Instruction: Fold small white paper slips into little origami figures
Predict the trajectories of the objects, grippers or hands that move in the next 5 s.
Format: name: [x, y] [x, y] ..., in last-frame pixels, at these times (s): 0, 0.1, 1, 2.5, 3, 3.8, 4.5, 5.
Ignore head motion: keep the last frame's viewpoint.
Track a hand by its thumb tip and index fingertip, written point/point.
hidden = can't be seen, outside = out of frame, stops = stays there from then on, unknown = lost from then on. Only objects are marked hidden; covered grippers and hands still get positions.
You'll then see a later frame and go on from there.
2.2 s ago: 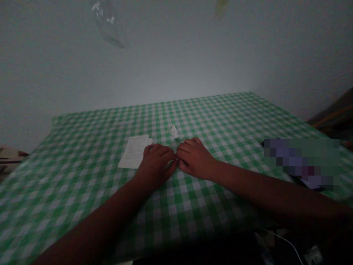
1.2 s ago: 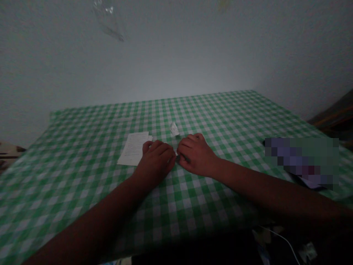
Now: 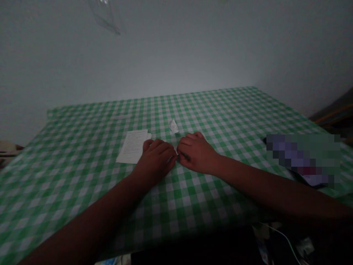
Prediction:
small white folded paper slip: [176, 152] [177, 153] [181, 160] [181, 164] [181, 163] stops
left hand: [175, 157]/[175, 158] [176, 160]/[177, 161] [173, 172]/[184, 167] [177, 169]/[181, 165] [176, 169]/[182, 165] [176, 173]/[182, 166] [174, 167]/[176, 154] [172, 162]/[176, 155]
right hand: [180, 155]/[180, 155] [182, 157]/[181, 157] [187, 155]/[184, 153] [181, 172]/[179, 156] [183, 170]/[181, 154] [184, 151]/[182, 144] [182, 163]/[180, 151] [182, 164]/[176, 154]

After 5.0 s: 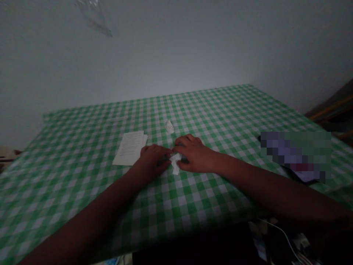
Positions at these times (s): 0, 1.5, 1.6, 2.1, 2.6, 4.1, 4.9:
left hand: [168, 162]/[172, 155] [166, 161]/[169, 158] [166, 161]/[169, 158] [164, 162]/[169, 159] [163, 161]/[169, 161] [169, 161]/[169, 162] [167, 160]/[170, 158]
right hand: [178, 164]/[172, 154] [177, 157]/[176, 155] [177, 157]/[176, 156] [178, 156]/[177, 156] [179, 157]/[177, 158] [175, 159]/[174, 159] [173, 158]/[173, 157]

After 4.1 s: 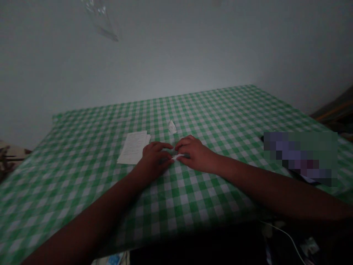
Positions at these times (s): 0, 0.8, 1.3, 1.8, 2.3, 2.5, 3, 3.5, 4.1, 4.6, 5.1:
left hand: [172, 161]/[172, 161] [170, 160]/[173, 158] [168, 159]/[168, 157] [167, 158]/[168, 155] [166, 156]/[167, 155] [167, 157]/[168, 156] [166, 157]/[168, 156] [166, 154]/[169, 153] [166, 162]/[178, 158] [168, 167]/[179, 163] [167, 168]/[180, 163]
right hand: [178, 159]/[177, 159] [176, 157]/[176, 157] [185, 152]/[181, 155] [186, 151]/[184, 153] [183, 156]/[182, 155] [183, 155]/[182, 155] [185, 153]/[182, 155] [182, 154]/[179, 155] [181, 156]/[180, 159] [183, 161]/[183, 162] [182, 161]/[183, 160]

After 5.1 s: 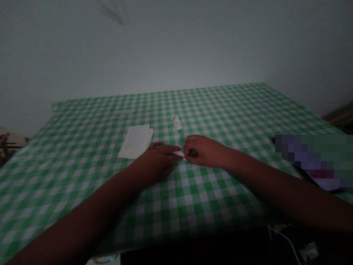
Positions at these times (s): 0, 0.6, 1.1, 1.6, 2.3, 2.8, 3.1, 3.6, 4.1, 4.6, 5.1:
small white folded paper slip: [180, 153] [181, 153] [181, 152] [180, 158] [179, 163] [179, 162] [178, 162] [179, 165] [178, 162] [179, 161] [181, 160]
left hand: [170, 165]/[183, 160] [169, 165]/[183, 160] [169, 166]/[182, 160] [171, 161]/[181, 155] [176, 163]/[182, 160] [176, 164]/[181, 163] [174, 164]/[181, 162] [173, 167]/[175, 163] [176, 165]/[175, 163] [177, 165]/[177, 160] [177, 167]/[181, 168]
right hand: [186, 158]/[187, 158] [186, 159]/[189, 156] [186, 156]/[189, 154] [189, 144]/[185, 146] [181, 165]/[186, 160] [177, 170]/[181, 159] [177, 166]/[182, 158] [180, 177]/[180, 165] [182, 175]/[181, 168] [183, 167]/[183, 168] [184, 161]/[185, 161]

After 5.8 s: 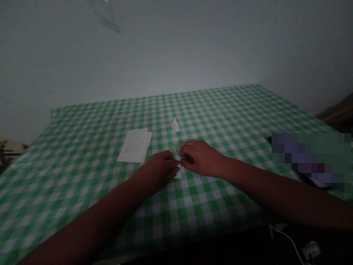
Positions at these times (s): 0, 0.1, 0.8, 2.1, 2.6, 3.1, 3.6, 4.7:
small white folded paper slip: [179, 165] [179, 165] [178, 164] [180, 173] [179, 175] [177, 172] [176, 172] [173, 161]
left hand: [179, 169]/[182, 167] [179, 169]/[181, 169] [178, 169]/[179, 168] [172, 174]/[174, 168] [179, 177]/[175, 169] [175, 175]/[175, 168] [173, 178]/[174, 168] [177, 165]/[168, 159]
right hand: [184, 161]/[184, 160] [182, 165]/[183, 161] [181, 156]/[183, 156] [184, 186]/[179, 172] [188, 186]/[184, 180] [184, 186]/[185, 184] [180, 183]/[180, 180] [180, 170]/[179, 168]

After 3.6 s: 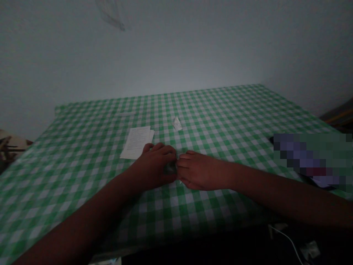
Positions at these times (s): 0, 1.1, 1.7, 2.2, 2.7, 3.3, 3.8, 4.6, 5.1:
small white folded paper slip: [178, 170] [175, 159] stops
left hand: [174, 176]/[175, 166] [178, 163]/[170, 157] [173, 161]/[170, 157] [173, 161]/[170, 157] [172, 160]/[171, 157] [176, 166]/[170, 158] [176, 165]/[170, 157] [176, 165]/[176, 160] [174, 164]/[176, 160]
right hand: [181, 180]/[181, 177] [181, 168]/[181, 166] [182, 171]/[178, 168] [180, 169]/[180, 171] [179, 169]/[179, 168] [179, 166]/[180, 165] [180, 168]/[180, 163] [184, 164]/[179, 163] [180, 167]/[179, 165]

